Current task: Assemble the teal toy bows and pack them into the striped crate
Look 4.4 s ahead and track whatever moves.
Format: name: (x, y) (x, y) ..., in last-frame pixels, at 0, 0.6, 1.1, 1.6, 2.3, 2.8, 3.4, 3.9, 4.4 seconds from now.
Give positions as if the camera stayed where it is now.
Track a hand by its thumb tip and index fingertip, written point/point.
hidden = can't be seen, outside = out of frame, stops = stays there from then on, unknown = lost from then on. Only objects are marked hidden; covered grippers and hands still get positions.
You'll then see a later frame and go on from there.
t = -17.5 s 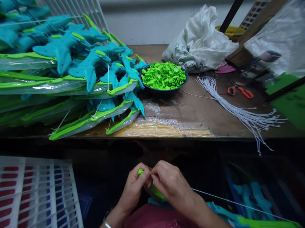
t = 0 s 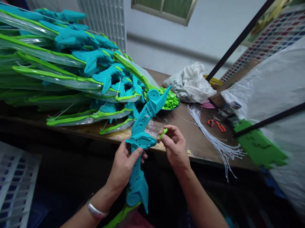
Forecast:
teal toy bow with green limbs: (140, 139) (141, 150) (136, 153) (136, 158) (135, 156) (136, 159) (137, 159) (136, 161) (139, 164)
small green plastic cap: (163, 132) (148, 153) (142, 154) (142, 161) (141, 158) (143, 161) (146, 162) (144, 164) (146, 168)
left hand: (144, 146)/(139, 142) (147, 155)/(145, 151) (144, 155)/(139, 153) (141, 159)/(136, 156) (141, 158)/(137, 156) (142, 161)/(137, 158) (142, 165)/(142, 158) (143, 164)/(141, 161) (145, 168)/(139, 164)
right hand: (161, 136)/(164, 129) (152, 161)/(147, 148) (148, 161)/(143, 154) (140, 167)/(142, 154) (146, 162)/(144, 159) (144, 164)/(146, 155) (147, 165)/(145, 159) (146, 167)/(143, 161) (144, 173)/(145, 158)

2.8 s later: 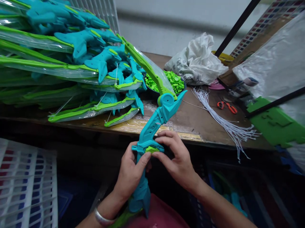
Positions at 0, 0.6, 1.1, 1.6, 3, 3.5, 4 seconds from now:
teal toy bow with green limbs: (144, 148) (146, 148) (145, 150) (148, 153) (121, 127) (125, 105) (136, 111)
small green plastic cap: (152, 149) (155, 150) (153, 152) (156, 156) (114, 130) hidden hidden
left hand: (151, 150)/(145, 147) (151, 154)/(150, 147) (152, 152)/(150, 150) (155, 156)/(148, 152) (115, 110)/(131, 112) (130, 104)/(143, 104) (140, 110)/(156, 109)
right hand: (153, 153)/(154, 143) (156, 153)/(154, 147) (156, 155)/(152, 150) (154, 162)/(154, 147) (167, 87)/(163, 88) (166, 90)/(165, 90) (171, 79)/(173, 81)

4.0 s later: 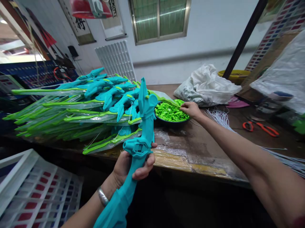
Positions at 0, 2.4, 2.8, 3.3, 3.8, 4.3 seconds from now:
teal toy bow with green limbs: (140, 148) (140, 156) (162, 155) outside outside outside
small green plastic cap: hidden (133, 157) (162, 174) outside outside outside
left hand: (143, 146)/(157, 145) (141, 131)/(146, 143) (172, 131)/(161, 141) outside/(185, 226) outside outside
right hand: (176, 108)/(179, 109) (124, 183)/(145, 163) (162, 183)/(172, 185) outside outside outside

